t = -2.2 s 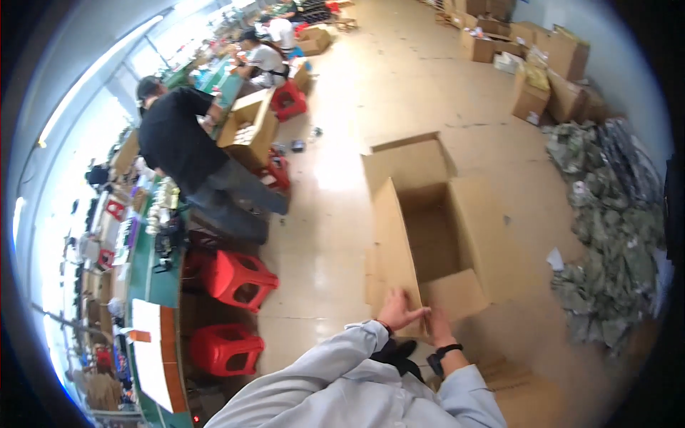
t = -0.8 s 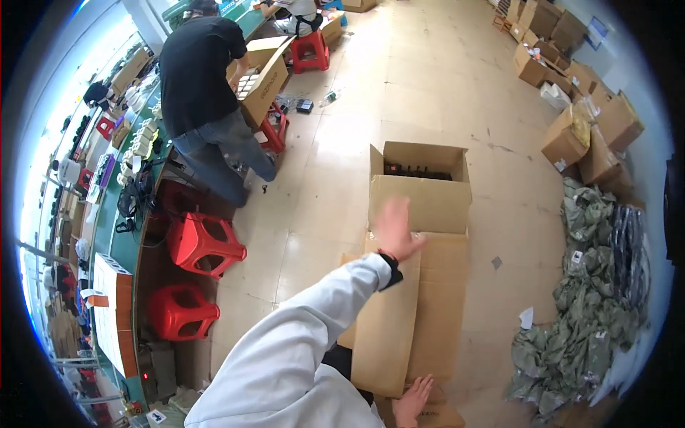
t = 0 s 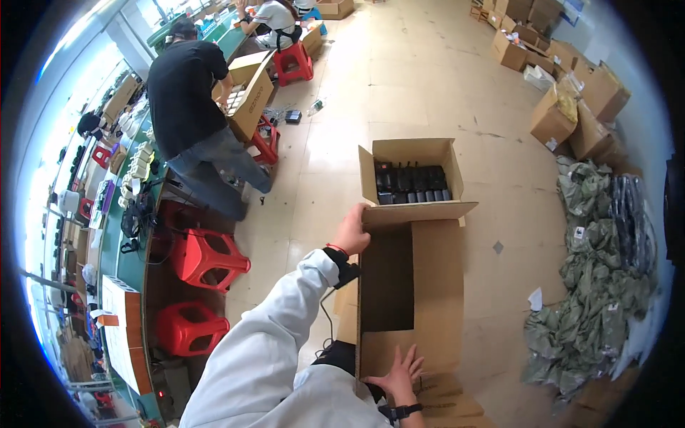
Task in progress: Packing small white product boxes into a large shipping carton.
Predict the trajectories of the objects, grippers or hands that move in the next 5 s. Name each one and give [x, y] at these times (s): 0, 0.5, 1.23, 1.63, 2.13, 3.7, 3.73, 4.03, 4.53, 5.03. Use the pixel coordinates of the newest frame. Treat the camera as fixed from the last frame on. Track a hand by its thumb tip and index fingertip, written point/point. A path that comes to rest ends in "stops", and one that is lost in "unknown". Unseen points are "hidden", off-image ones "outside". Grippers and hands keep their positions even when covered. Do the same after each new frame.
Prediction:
empty brown cardboard carton: [407, 294] [404, 302] [409, 298] [420, 288] [414, 289] [281, 232] [281, 233] [300, 217] [313, 174] [318, 152]
left hand: [369, 231]/[369, 210] [367, 269]/[370, 256] [382, 300]/[364, 275] [384, 302]/[368, 277] [393, 330]/[386, 298] [241, 276]/[237, 269] [242, 274]/[237, 267] [257, 244]/[253, 239] [273, 193]/[269, 194] [276, 172]/[271, 174]
right hand: [363, 381]/[400, 349] [380, 371]/[406, 351] [438, 356]/[461, 349] [411, 272]/[427, 243] [450, 335]/[478, 319] [301, 286]/[312, 283] [304, 285]/[314, 283] [314, 258]/[320, 263] [334, 209]/[341, 213] [342, 187]/[352, 186]

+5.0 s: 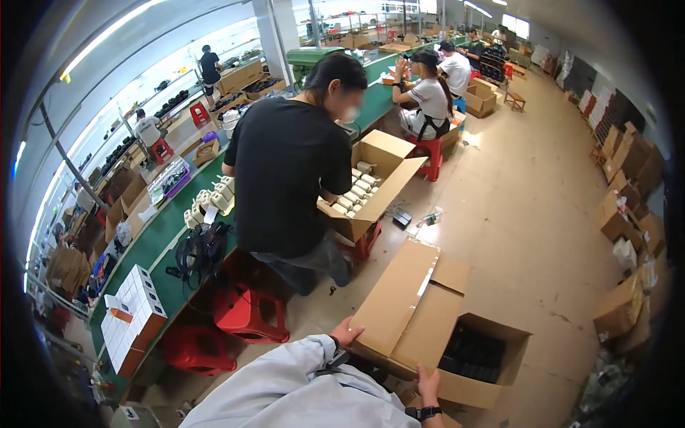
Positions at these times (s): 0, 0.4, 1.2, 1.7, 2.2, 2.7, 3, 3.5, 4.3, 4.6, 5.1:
empty brown cardboard carton: [412, 307] [417, 306] [427, 268] stops
brown carton filled with white boxes: [426, 422] [426, 422] [426, 422] [426, 422] [426, 422] [426, 422] [426, 422] [426, 422] outside outside outside
left hand: [366, 327]/[358, 316] [372, 318]/[364, 311] [380, 304]/[368, 294] [352, 311]/[350, 312] [328, 322]/[326, 321] [344, 298]/[342, 297] [368, 306]/[370, 306] [343, 338]/[339, 339] [322, 401]/[325, 395] [341, 416]/[341, 410] [406, 404]/[411, 406]
right hand: [419, 366]/[426, 366] [425, 356]/[431, 358] [418, 344]/[439, 333] [421, 395]/[425, 397] outside [292, 409]/[286, 409] [234, 393]/[231, 391] outside outside outside outside

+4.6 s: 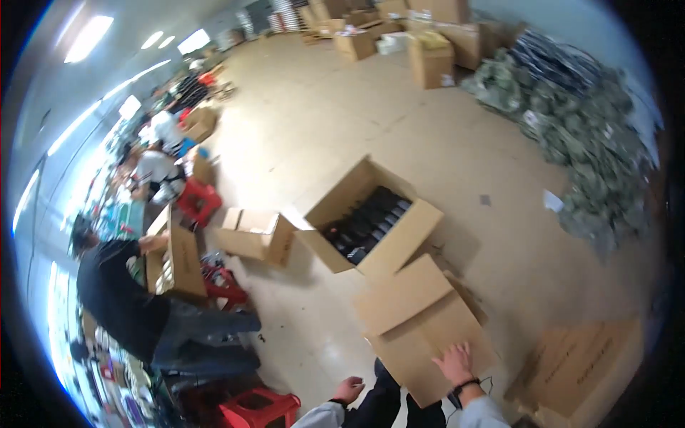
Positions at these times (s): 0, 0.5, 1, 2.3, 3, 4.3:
brown carton filled with white boxes: [426, 326] [442, 343] [420, 333] [430, 343] [430, 339] [426, 331]
left hand: [364, 383]/[361, 380] [368, 311]/[377, 307] [398, 320]/[405, 305] [387, 388]/[362, 367] [390, 369]/[376, 372] [393, 369]/[386, 369]
right hand: [432, 359]/[446, 352] [457, 414]/[465, 405] [450, 420]/[460, 401] [506, 324]/[520, 300] [453, 326]/[456, 305] [478, 367]/[477, 342]

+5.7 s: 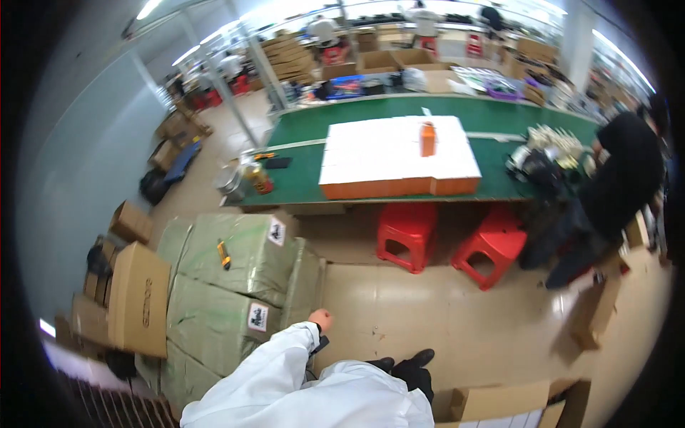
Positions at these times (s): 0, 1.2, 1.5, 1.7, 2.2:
yellow and black utility knife: [224, 255] [238, 237] [236, 256] [262, 278] [308, 378]
left hand: [334, 317]/[331, 316] [242, 251]/[241, 252] [238, 265]/[236, 270] [264, 282]/[268, 287] [324, 367]/[326, 380]
right hand: [469, 406]/[481, 403] [250, 252]/[245, 241] [384, 236]/[387, 237] [368, 248]/[368, 248] [302, 377]/[309, 377]

